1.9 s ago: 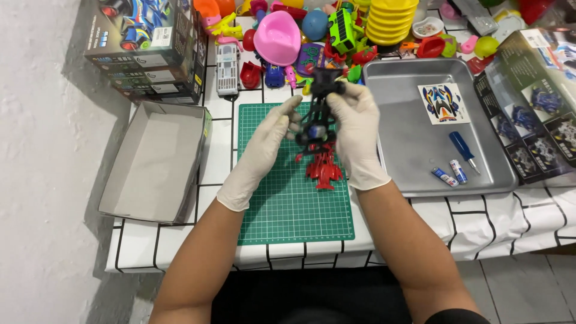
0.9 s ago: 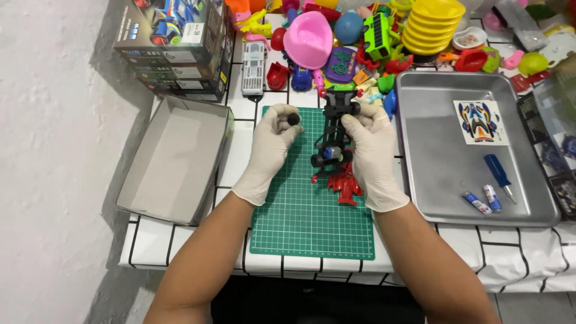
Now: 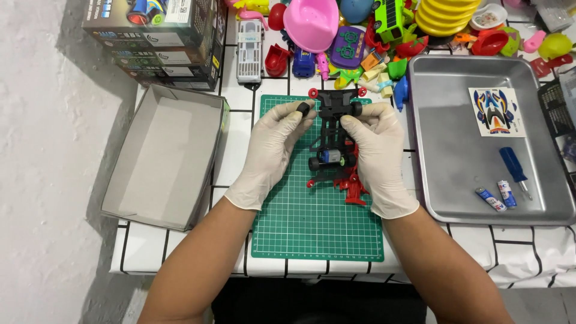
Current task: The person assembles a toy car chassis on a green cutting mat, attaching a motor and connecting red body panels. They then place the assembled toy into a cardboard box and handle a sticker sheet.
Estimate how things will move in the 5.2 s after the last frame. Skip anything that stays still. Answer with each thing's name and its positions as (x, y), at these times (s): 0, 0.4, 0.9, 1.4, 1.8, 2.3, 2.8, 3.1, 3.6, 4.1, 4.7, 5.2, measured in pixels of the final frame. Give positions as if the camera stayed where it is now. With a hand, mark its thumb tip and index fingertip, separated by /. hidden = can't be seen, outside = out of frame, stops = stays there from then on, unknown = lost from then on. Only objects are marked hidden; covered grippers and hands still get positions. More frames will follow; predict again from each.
small black wheel: (303, 109) (304, 110) (306, 111) (306, 112) (306, 114) (306, 114) (307, 115) (308, 116) (307, 115) (314, 107) stops
left hand: (302, 113)/(302, 105) (303, 114)/(299, 114) (305, 115)/(299, 115) (309, 119)/(300, 117) (312, 119)/(305, 117) (312, 120)/(304, 120) (310, 121)/(301, 122) (313, 123)/(303, 123) (313, 122)/(305, 120) (329, 128)/(328, 125) stops
right hand: (340, 116)/(357, 111) (336, 120)/(355, 116) (336, 120)/(354, 116) (337, 121)/(353, 117) (336, 123)/(352, 118) (336, 124)/(352, 119) (336, 124)/(351, 120) (336, 125)/(349, 120) (336, 124)/(351, 120) (333, 114)/(358, 94) (339, 114)/(373, 103) (341, 115)/(375, 100)

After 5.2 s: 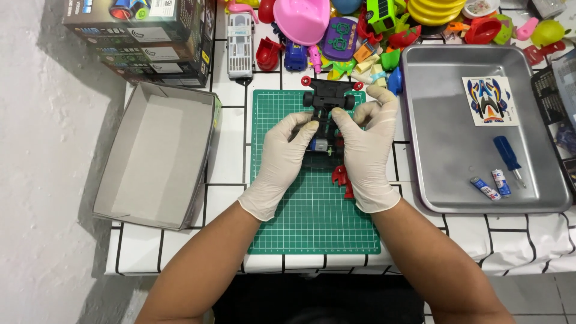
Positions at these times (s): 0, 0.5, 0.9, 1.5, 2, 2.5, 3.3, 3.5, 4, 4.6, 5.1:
black toy car chassis: (325, 124) (322, 124) (302, 131) (305, 149) (311, 153) (314, 158) (305, 163) (306, 168) (309, 174) (312, 166) (310, 158)
small black wheel: (308, 99) (305, 99) (285, 105) hidden hidden hidden hidden hidden hidden hidden hidden
red toy car body shell: (343, 175) (343, 175) (343, 175) (343, 175) (356, 170) (353, 166) (312, 154) (309, 160) (312, 171) (318, 164) (315, 158)
left hand: (319, 121)/(319, 117) (318, 121)/(316, 118) (296, 125)/(294, 129) (297, 146)/(294, 149) (304, 151)/(298, 153) (308, 153)/(300, 157) (285, 128)/(282, 134) (288, 123)/(286, 119) (294, 132)/(296, 134) (306, 122)/(308, 123) (301, 123)/(321, 114)
right hand: (334, 108)/(368, 92) (334, 106)/(355, 94) (346, 112)/(346, 111) (344, 214)/(349, 166) (357, 199)/(346, 173) (359, 195)/(349, 170) (325, 183)/(319, 172) (324, 185)/(317, 175) (325, 201)/(319, 190) (323, 200)/(323, 175) (321, 197)/(320, 170)

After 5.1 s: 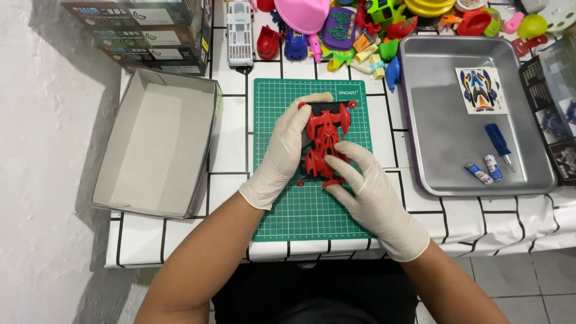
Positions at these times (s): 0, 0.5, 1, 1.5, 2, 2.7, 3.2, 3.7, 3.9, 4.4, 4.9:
black toy car chassis: (318, 143) (320, 144) (322, 142) (325, 142) (315, 141) (313, 135) (321, 136) (328, 141) (328, 142) (336, 141) (339, 142)
red toy car body shell: (325, 142) (328, 144) (330, 142) (330, 141) (318, 136) (314, 130) (321, 131) (327, 137) (326, 138) (337, 136) (340, 137)
left hand: (310, 108)/(329, 99) (310, 110)/(330, 99) (311, 112)/(333, 99) (338, 132)/(336, 96) (327, 128)/(319, 95) (325, 122)/(314, 93) (330, 128)/(318, 86) (338, 135)/(330, 92) (335, 135)/(327, 94) (231, 133)/(235, 120) (107, 149)/(104, 142)
right hand: (326, 184)/(326, 156) (326, 184)/(331, 156) (328, 183)/(334, 153) (328, 182)/(338, 151) (329, 173)/(329, 145) (324, 172)/(322, 143) (333, 149)/(342, 130) (323, 154)/(327, 126) (324, 156)/(327, 130) (337, 148)/(337, 129) (343, 149)/(343, 130)

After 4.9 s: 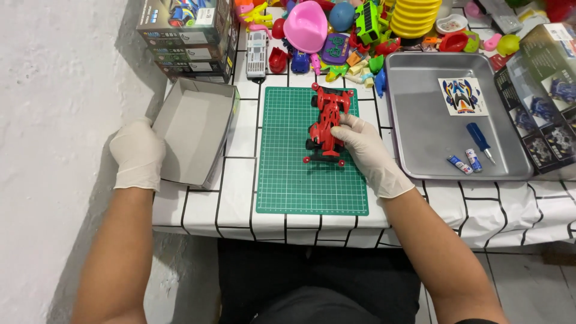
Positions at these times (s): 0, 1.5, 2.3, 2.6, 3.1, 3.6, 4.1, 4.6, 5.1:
black toy car chassis: (328, 126) (352, 129) (309, 134) (309, 139) (311, 142) (309, 143) (317, 160) (309, 170) (309, 170)
red toy car body shell: (328, 122) (352, 124) (308, 130) (308, 134) (310, 137) (310, 137) (314, 148) (311, 163) (311, 163)
open gray cardboard box: (191, 132) (317, 153) stops
left hand: (152, 135)/(151, 131) (287, 139)/(277, 116) (309, 168)/(302, 126) (304, 171)/(301, 130) (301, 174)/(304, 133) (301, 173)/(303, 131) (326, 148)/(330, 128) (415, 115)/(417, 94) (431, 89)/(436, 86)
right hand: (329, 131)/(331, 118) (346, 131)/(357, 118) (297, 142)/(311, 134) (301, 142)/(312, 138) (305, 143)/(313, 139) (310, 141)/(320, 132) (400, 136)/(397, 133) (467, 106)/(467, 83) (458, 104)/(463, 92)

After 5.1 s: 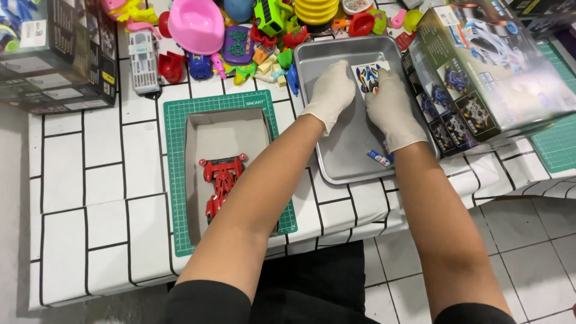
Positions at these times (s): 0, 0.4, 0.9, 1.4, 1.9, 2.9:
colorful sticker sheet: (371, 78) (371, 82) (372, 79) (361, 101) (247, 168) (245, 170)
left hand: (343, 82)/(349, 77) (352, 81)/(354, 62) (347, 65)/(350, 52) (342, 109)/(337, 74) (224, 178)/(220, 151) (192, 206)/(184, 185)
right hand: (372, 94)/(375, 80) (362, 101)/(370, 82) (373, 93)/(398, 65) (375, 110)/(378, 104) (265, 192)/(269, 166) (274, 200)/(281, 177)

